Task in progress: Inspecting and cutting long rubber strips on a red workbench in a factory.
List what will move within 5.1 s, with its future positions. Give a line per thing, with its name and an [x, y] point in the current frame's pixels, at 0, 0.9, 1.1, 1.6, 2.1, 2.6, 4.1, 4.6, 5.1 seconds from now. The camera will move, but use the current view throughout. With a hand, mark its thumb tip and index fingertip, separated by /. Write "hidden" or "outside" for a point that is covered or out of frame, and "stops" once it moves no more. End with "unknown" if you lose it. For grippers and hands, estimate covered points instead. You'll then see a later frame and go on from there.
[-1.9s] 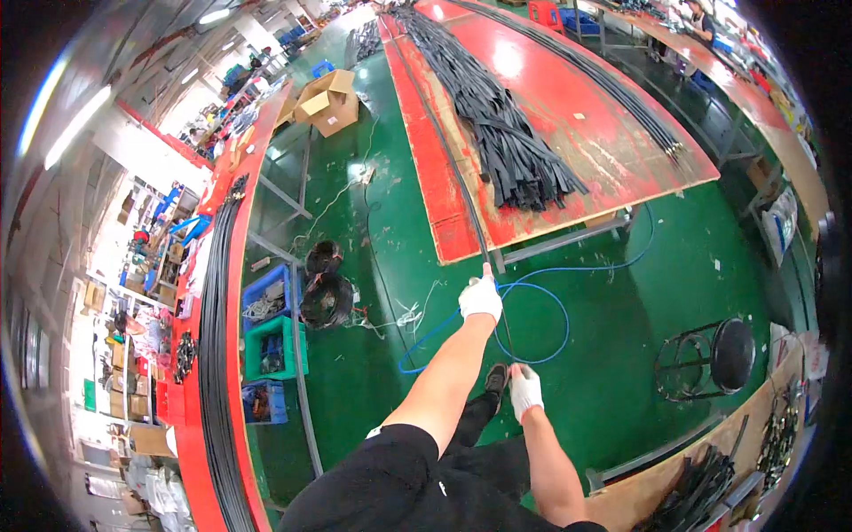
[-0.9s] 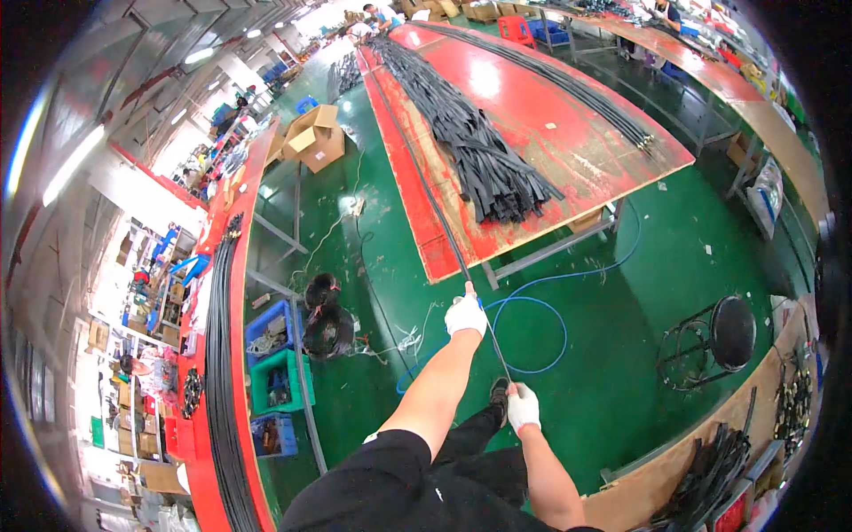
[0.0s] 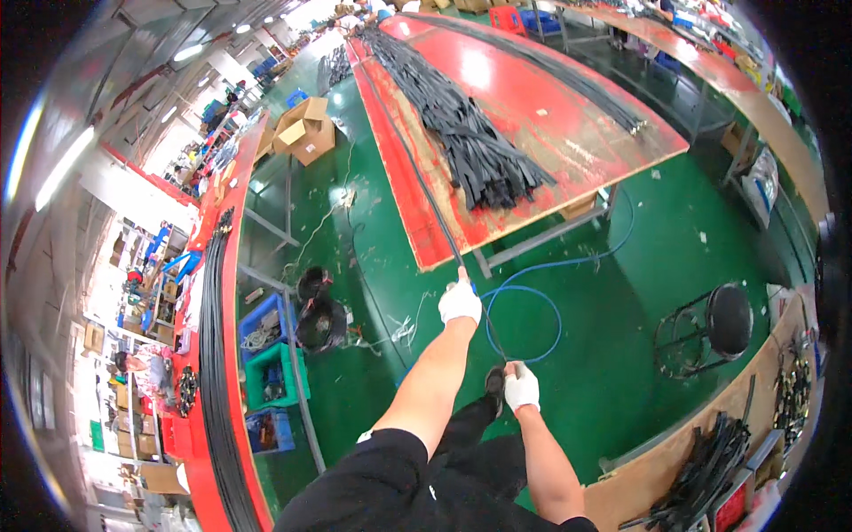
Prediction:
long black rubber sleeve: [423, 184] [433, 184] [426, 188] [421, 193] [422, 193] [419, 202] [421, 205] [428, 208] [432, 212]
blue air gun with hose: [473, 289] [478, 295] [469, 296] [472, 306] [469, 303] [468, 314] [468, 315] [473, 309] [479, 325]
thin metal pull wire: [498, 343] [496, 345] [494, 368] [519, 401] [498, 373] [512, 415] [498, 400] [507, 377] [505, 400]
left hand: [470, 293]/[459, 268] [474, 300]/[464, 271] [464, 298]/[457, 275] [471, 314]/[462, 286] [462, 306]/[453, 280] [463, 319]/[454, 293] [464, 323]/[453, 296] [470, 318]/[459, 287] [475, 332]/[467, 304]
right hand: [509, 364]/[509, 367] [503, 359]/[499, 366] [508, 403]/[506, 414] [549, 462]/[541, 470] [509, 404]/[506, 405] [538, 468]/[534, 470] [513, 437]/[511, 442] [523, 399]/[517, 410] [514, 425]/[510, 436]

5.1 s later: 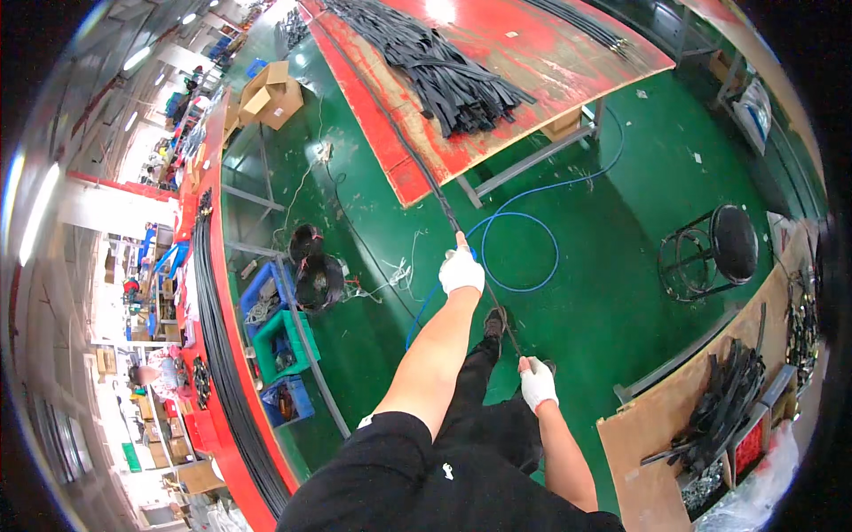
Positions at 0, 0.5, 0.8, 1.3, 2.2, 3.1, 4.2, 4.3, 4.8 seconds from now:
long black rubber sleeve: [406, 145] [405, 149] [414, 159] [393, 140] [420, 169] [404, 141] [425, 175] [407, 165] [421, 168]
blue air gun with hose: [473, 255] [463, 257] [478, 271] [457, 245] [471, 265] [450, 234] [466, 263] [464, 264] [453, 258]
thin metal pull wire: [510, 332] [505, 330] [529, 361] [484, 283] [531, 391] [477, 265] [506, 332] [508, 334] [499, 324]
left hand: [469, 264]/[457, 235] [455, 263]/[446, 234] [474, 280]/[462, 248] [455, 252]/[440, 221] [470, 275]/[453, 241] [453, 247]/[434, 214] [464, 277]/[453, 240] [464, 279]/[451, 244] [452, 270]/[440, 236]
right hand: [522, 359]/[520, 370] [518, 353]/[517, 361] [553, 419]/[552, 425] [490, 292]/[491, 305] [560, 456]/[557, 462] [486, 278]/[484, 283] [516, 354]/[513, 359] [518, 358]/[516, 361] [514, 350]/[511, 356]

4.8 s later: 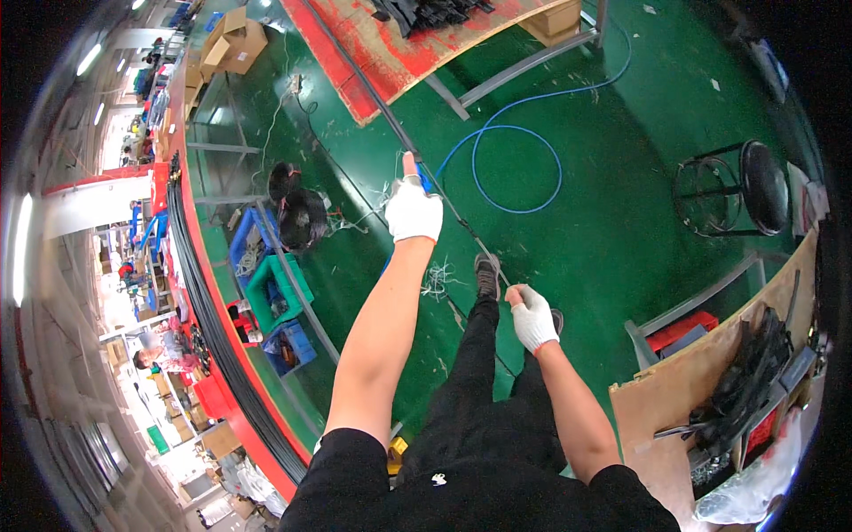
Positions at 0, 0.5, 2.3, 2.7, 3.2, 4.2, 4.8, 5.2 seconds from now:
long black rubber sleeve: [370, 77] [361, 86] [354, 80] [366, 98] [363, 101] [338, 78] [322, 52] [324, 55]
blue air gun with hose: [425, 181] [412, 176] [420, 182] [437, 203] [430, 199] [416, 192] [425, 195] [423, 191]
thin metal pull wire: [490, 258] [475, 262] [432, 186] [453, 210] [446, 214] [447, 221] [453, 225] [460, 218]
left hand: [424, 196]/[404, 156] [412, 190]/[391, 150] [422, 193]/[396, 154] [433, 215]/[414, 170] [433, 215]/[406, 176] [413, 194]/[396, 162] [425, 211]/[413, 169] [426, 208]/[412, 166]
right hand: [510, 291]/[508, 297] [494, 293]/[493, 296] [432, 192]/[440, 203] [453, 217]/[458, 227] [452, 220]/[459, 229] [452, 234]/[459, 249] [453, 237]/[460, 250] [462, 229]/[468, 242]

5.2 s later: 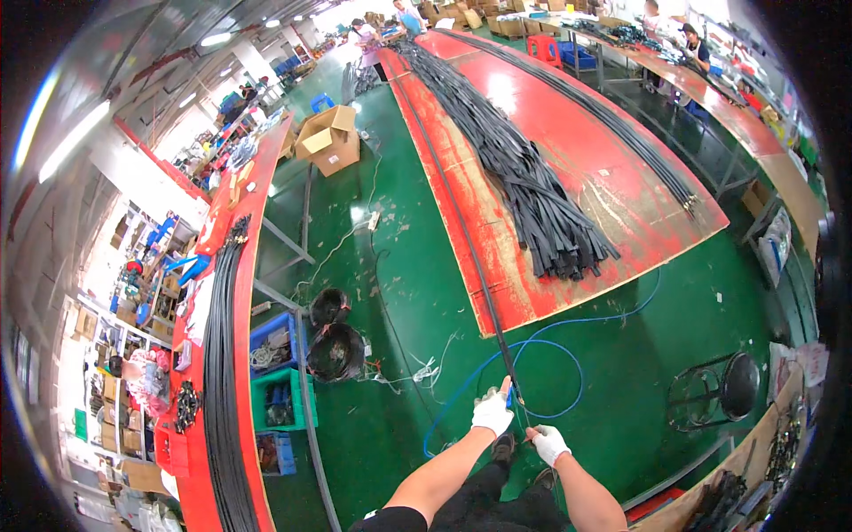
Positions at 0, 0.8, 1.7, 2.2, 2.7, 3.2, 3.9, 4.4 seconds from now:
long black rubber sleeve: [473, 253] [465, 233] [464, 227] [470, 235] [463, 231] [484, 276] stops
blue air gun with hose: [510, 398] [475, 378] [467, 378] [492, 375] [507, 372] [508, 387] [508, 387] [499, 386]
thin metal pull wire: [527, 422] [535, 421] [537, 415] [534, 420] [530, 422] [562, 491] [564, 497] [560, 503]
left hand: [507, 410]/[508, 376] [480, 382]/[475, 367] [474, 380]/[470, 367] [506, 370]/[503, 375] [519, 367]/[516, 374] [522, 373]/[517, 377] [520, 365]/[518, 367] [511, 361]/[513, 364]

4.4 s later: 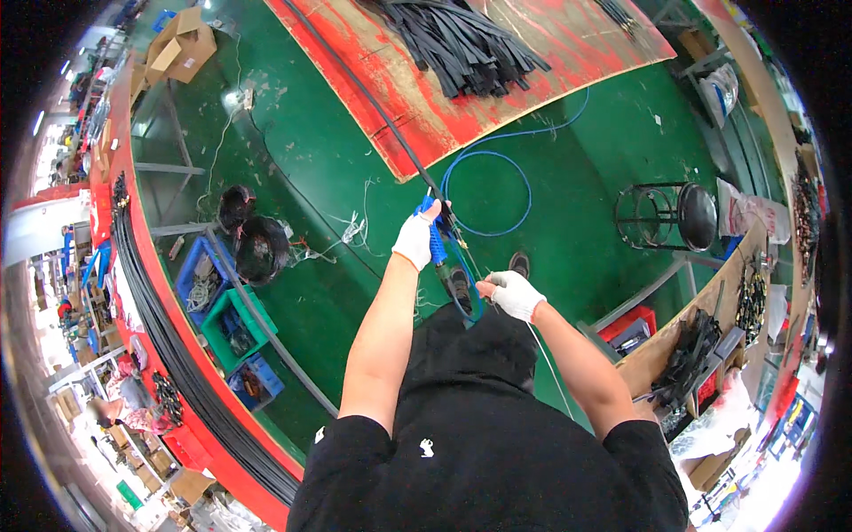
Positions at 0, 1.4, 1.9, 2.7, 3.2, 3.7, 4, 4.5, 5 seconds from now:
long black rubber sleeve: [383, 114] [378, 101] [367, 93] [374, 114] [382, 106] [383, 101] [385, 99] [384, 98] [349, 50]
blue air gun with hose: [434, 235] [427, 226] [427, 229] [415, 240] [415, 227] [416, 222] [418, 219] [427, 225] [421, 204]
thin metal pull wire: [543, 356] [539, 366] [541, 356] [514, 306] [524, 310] [555, 359] [551, 346] [545, 323] [524, 307]
left hand: [440, 203]/[444, 206] [435, 196]/[430, 197] [434, 201]/[430, 202] [421, 207]/[418, 208] [419, 192]/[420, 194] [419, 184]/[421, 186] [423, 180]/[423, 181] [432, 183]/[430, 184] [432, 186]/[427, 188]
right hand: [478, 285]/[482, 297] [468, 294]/[472, 302] [478, 269]/[477, 261] [428, 218]/[432, 220] [431, 215]/[430, 209] [439, 210]/[438, 205] [440, 205]/[438, 202] [446, 213]/[452, 212] [444, 230]/[449, 223]

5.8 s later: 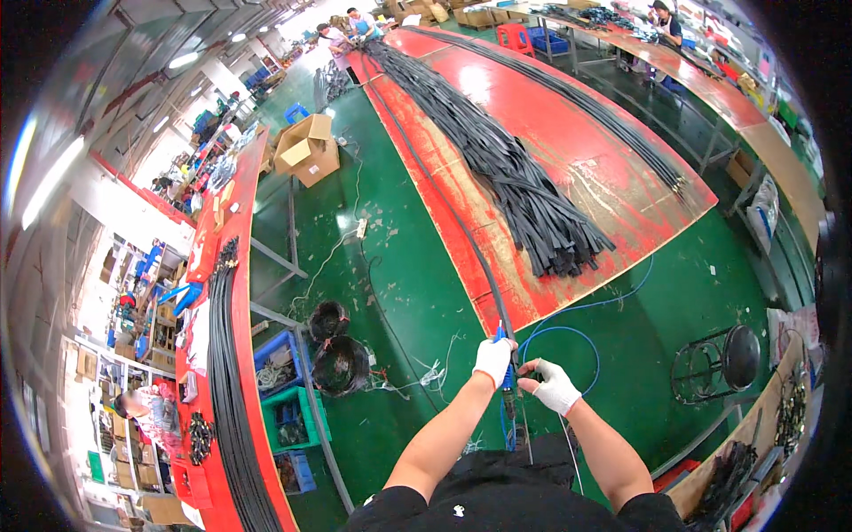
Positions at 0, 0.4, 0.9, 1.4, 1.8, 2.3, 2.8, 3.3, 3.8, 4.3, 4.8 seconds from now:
long black rubber sleeve: [465, 231] [463, 233] [446, 215] [448, 214] [458, 223] [469, 223] [484, 222] [489, 224] [492, 210] [488, 209] [474, 192]
blue air gun with hose: [507, 368] [508, 364] [509, 350] [510, 353] [514, 349] [506, 342] [505, 345] [502, 336] [500, 322] [502, 319] [512, 319]
thin metal pull wire: [571, 450] [574, 445] [565, 427] [570, 425] [617, 442] [632, 438] [590, 413] hidden hidden hidden hidden
left hand: [512, 343]/[512, 344] [515, 343]/[514, 346] [515, 342]/[510, 343] [517, 338]/[516, 342] [518, 324]/[516, 328] [510, 314]/[508, 316] [513, 316]/[512, 315] [511, 306]/[511, 306] [508, 293]/[508, 295] [513, 290]/[511, 292] [522, 294]/[525, 287]
right hand: [519, 386]/[523, 372] [520, 381]/[526, 375] [521, 375]/[527, 370] [530, 383]/[528, 373] [595, 399]/[593, 398] [593, 355]/[591, 355] [524, 335]/[521, 332] [526, 318]/[524, 319] [524, 311]/[525, 300] [527, 309]/[527, 302] [531, 304]/[532, 303]

